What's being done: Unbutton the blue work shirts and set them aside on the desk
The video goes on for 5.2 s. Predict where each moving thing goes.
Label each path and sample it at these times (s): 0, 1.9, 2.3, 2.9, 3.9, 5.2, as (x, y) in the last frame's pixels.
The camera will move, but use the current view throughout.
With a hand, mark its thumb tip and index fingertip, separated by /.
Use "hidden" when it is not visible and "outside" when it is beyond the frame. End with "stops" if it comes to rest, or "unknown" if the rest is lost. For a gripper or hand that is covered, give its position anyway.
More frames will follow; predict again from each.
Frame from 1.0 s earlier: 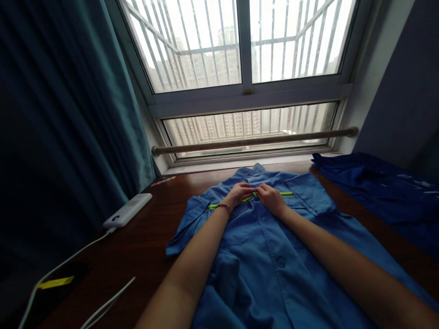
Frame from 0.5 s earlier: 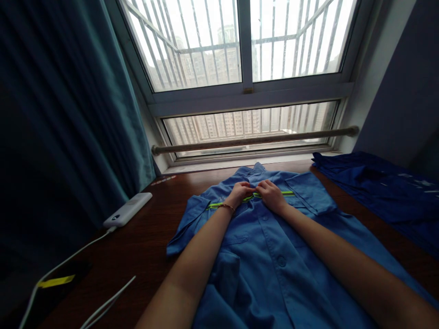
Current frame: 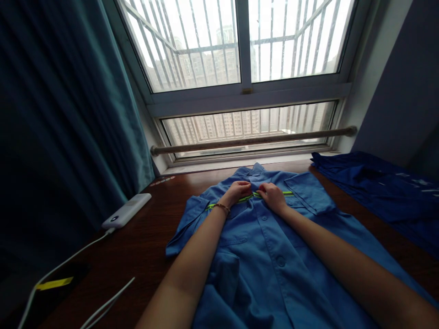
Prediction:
left hand: (253, 188)/(252, 186) (268, 207)/(263, 208) unknown
right hand: (259, 191)/(260, 191) (275, 177)/(272, 180) (260, 192)/(259, 191) (262, 195)/(259, 194) (261, 195)/(263, 199) (261, 197)/(259, 197)

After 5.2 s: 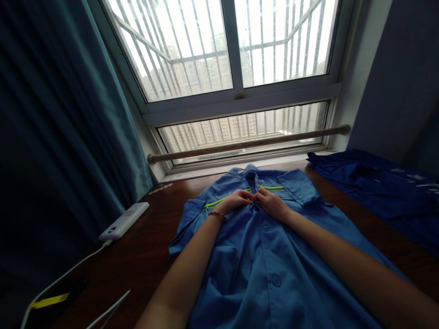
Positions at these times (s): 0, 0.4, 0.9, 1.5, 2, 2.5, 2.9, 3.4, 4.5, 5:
left hand: (254, 204)/(257, 200) (257, 197)/(258, 197) (256, 197)/(259, 196) (259, 193)/(262, 191) (258, 191)/(259, 187) (258, 195)/(259, 189) (253, 190)/(255, 188) (261, 193)/(257, 197) (259, 205)/(253, 205) (258, 200)/(258, 200)
right hand: (257, 201)/(255, 201) (260, 196)/(256, 193) (262, 196)/(259, 196) (268, 191)/(265, 191) (268, 192)/(264, 191) (264, 197)/(258, 192) (274, 188)/(268, 186) (279, 171)/(277, 169) (260, 194)/(255, 192) (262, 202)/(255, 200)

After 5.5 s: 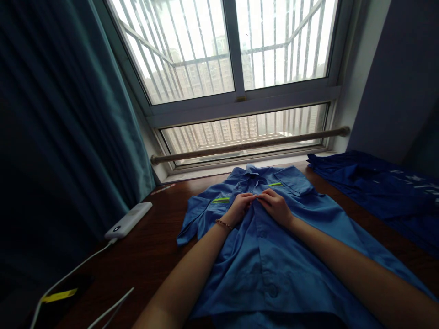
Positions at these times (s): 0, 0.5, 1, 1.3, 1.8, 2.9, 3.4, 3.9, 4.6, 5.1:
left hand: (257, 197)/(256, 201) (259, 198)/(257, 202) (261, 202)/(263, 197) (260, 201)/(262, 202) (262, 204)/(262, 205) (241, 200)/(244, 200) (273, 213)/(262, 214) (262, 204)/(253, 206) (261, 208)/(256, 207) (260, 209)/(260, 205)
right hand: (261, 200)/(257, 200) (260, 201)/(264, 205) (263, 197)/(264, 199) (261, 196)/(263, 197) (264, 198)/(264, 203) (276, 182)/(281, 182) (272, 181)/(276, 178) (263, 208)/(261, 209) (261, 211)/(255, 211) (262, 211)/(257, 212)

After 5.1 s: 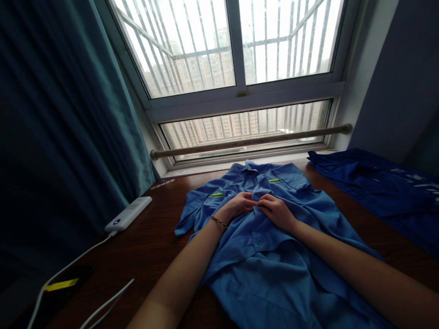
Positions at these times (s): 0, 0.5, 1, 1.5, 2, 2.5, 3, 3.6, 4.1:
left hand: (259, 205)/(259, 201) (260, 204)/(257, 194) (259, 204)/(258, 205) (261, 210)/(261, 209) (252, 209)/(259, 206) (254, 213)/(250, 216) (254, 213)/(249, 216) (250, 210)/(252, 212) (255, 215)/(254, 211)
right hand: (260, 207)/(256, 207) (260, 206)/(261, 209) (260, 206)/(259, 204) (260, 201)/(263, 205) (272, 186)/(274, 190) (253, 215)/(249, 216) (253, 225)/(250, 225) (253, 215)/(256, 220) (254, 211)/(254, 217)

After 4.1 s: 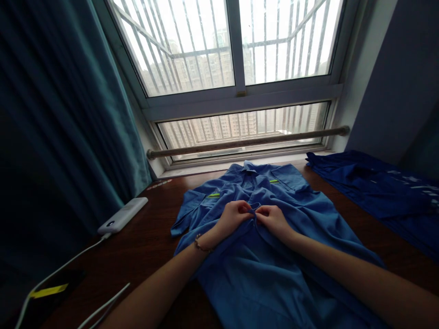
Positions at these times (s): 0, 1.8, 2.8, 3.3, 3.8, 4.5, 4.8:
light blue work shirt: (259, 235) (256, 229) (142, 150) (140, 188) (137, 223) stops
dark blue work shirt: (384, 190) (384, 190) (384, 190) (384, 190) (384, 190) (396, 195) (394, 197)
left hand: (254, 216)/(254, 213) (254, 229)/(258, 201) (160, 159)/(139, 152) unknown

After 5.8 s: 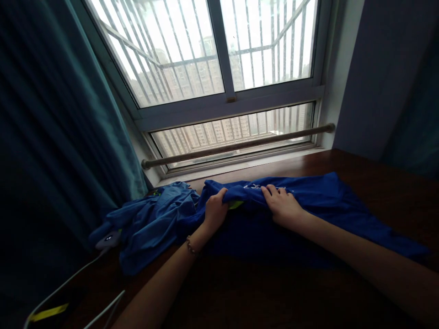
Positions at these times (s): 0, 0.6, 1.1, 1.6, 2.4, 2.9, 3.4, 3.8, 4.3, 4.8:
dark blue work shirt: (285, 219) (280, 212) (278, 208) (273, 222) (276, 217) (271, 223) (267, 221) (269, 223) (269, 233) (270, 232)
right hand: (276, 212)/(262, 189) (325, 152)/(330, 139) (356, 163)/(333, 145) (284, 192)/(275, 183) (296, 155)/(291, 153) unknown

